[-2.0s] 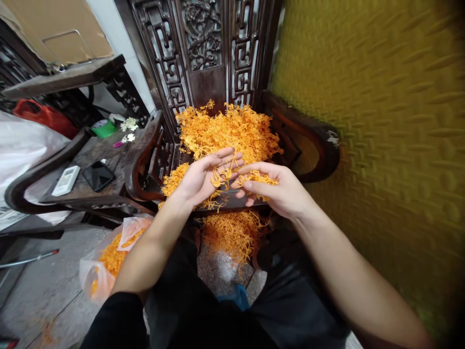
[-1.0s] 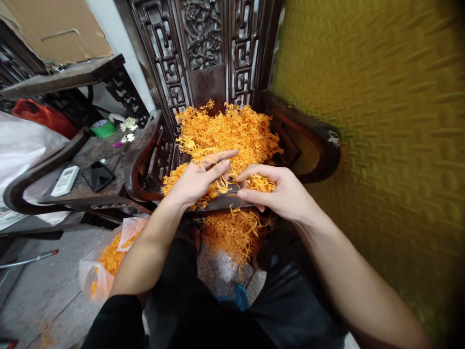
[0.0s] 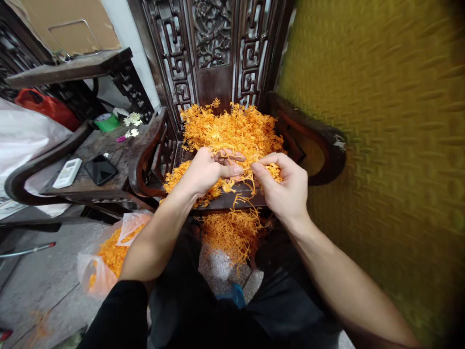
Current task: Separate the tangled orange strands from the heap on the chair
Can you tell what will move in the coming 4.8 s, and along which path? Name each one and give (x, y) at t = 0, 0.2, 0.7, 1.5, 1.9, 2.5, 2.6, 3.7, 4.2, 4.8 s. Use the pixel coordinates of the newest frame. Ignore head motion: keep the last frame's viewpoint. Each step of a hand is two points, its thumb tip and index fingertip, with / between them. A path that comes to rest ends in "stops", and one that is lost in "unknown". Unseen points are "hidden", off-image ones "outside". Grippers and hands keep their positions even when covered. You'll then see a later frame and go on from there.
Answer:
branching orange strand: (238, 178) (211, 181) (217, 158) (242, 183) (248, 186) (240, 177) (213, 150) (235, 180) (255, 202) (257, 296)
handful of small orange sprigs: (272, 173) (326, 158) (252, 176) (306, 172) (282, 174) (265, 186) (249, 209) (327, 153) (273, 156) (240, 157)
left hand: (246, 170)/(243, 160) (226, 161)/(225, 148) (241, 157)/(227, 144) (247, 161)/(246, 180) (260, 172)/(247, 193) (242, 150)/(238, 156) (226, 138)/(222, 145) (248, 185)/(232, 196) (249, 195)/(243, 201) (274, 295)/(261, 294)
right hand: (256, 160)/(260, 166) (302, 142)/(304, 150) (231, 176)/(233, 174) (274, 168)/(265, 152) (255, 175)/(251, 178) (242, 187)/(247, 196) (236, 201)/(240, 211) (291, 151)/(294, 159) unknown

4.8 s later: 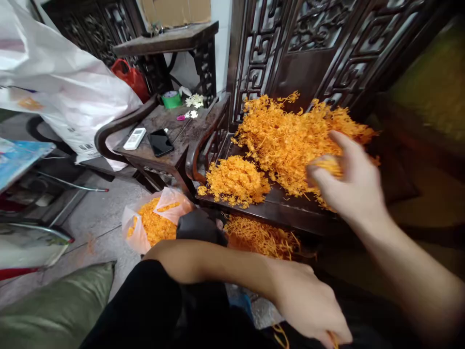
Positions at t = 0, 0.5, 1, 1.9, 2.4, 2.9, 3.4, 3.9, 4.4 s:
branching orange strand: (305, 337) hidden hidden (319, 239) hidden hidden hidden hidden hidden
handful of small orange sprigs: (327, 168) (233, 165) hidden hidden hidden hidden hidden hidden hidden
left hand: outside/(313, 338) (304, 321)/(281, 308) (299, 319)/(283, 313) (333, 195)/(336, 204) (256, 131)/(250, 120) (245, 164)/(244, 157) (242, 169)/(243, 164) (242, 165)/(242, 155) (232, 181)/(232, 180)
right hand: (311, 168)/(324, 135) (225, 166)/(229, 156) (225, 171)/(226, 158) unknown

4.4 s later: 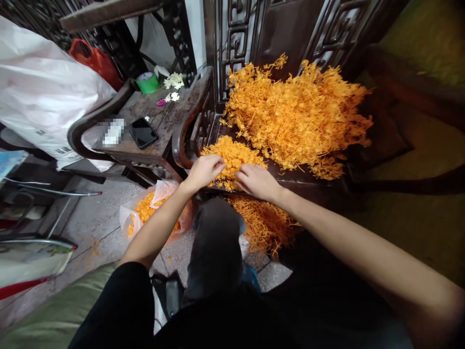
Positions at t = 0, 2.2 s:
left hand: (224, 165)/(225, 164) (290, 112)/(283, 98)
right hand: (235, 181)/(236, 175) (285, 97)/(283, 87)

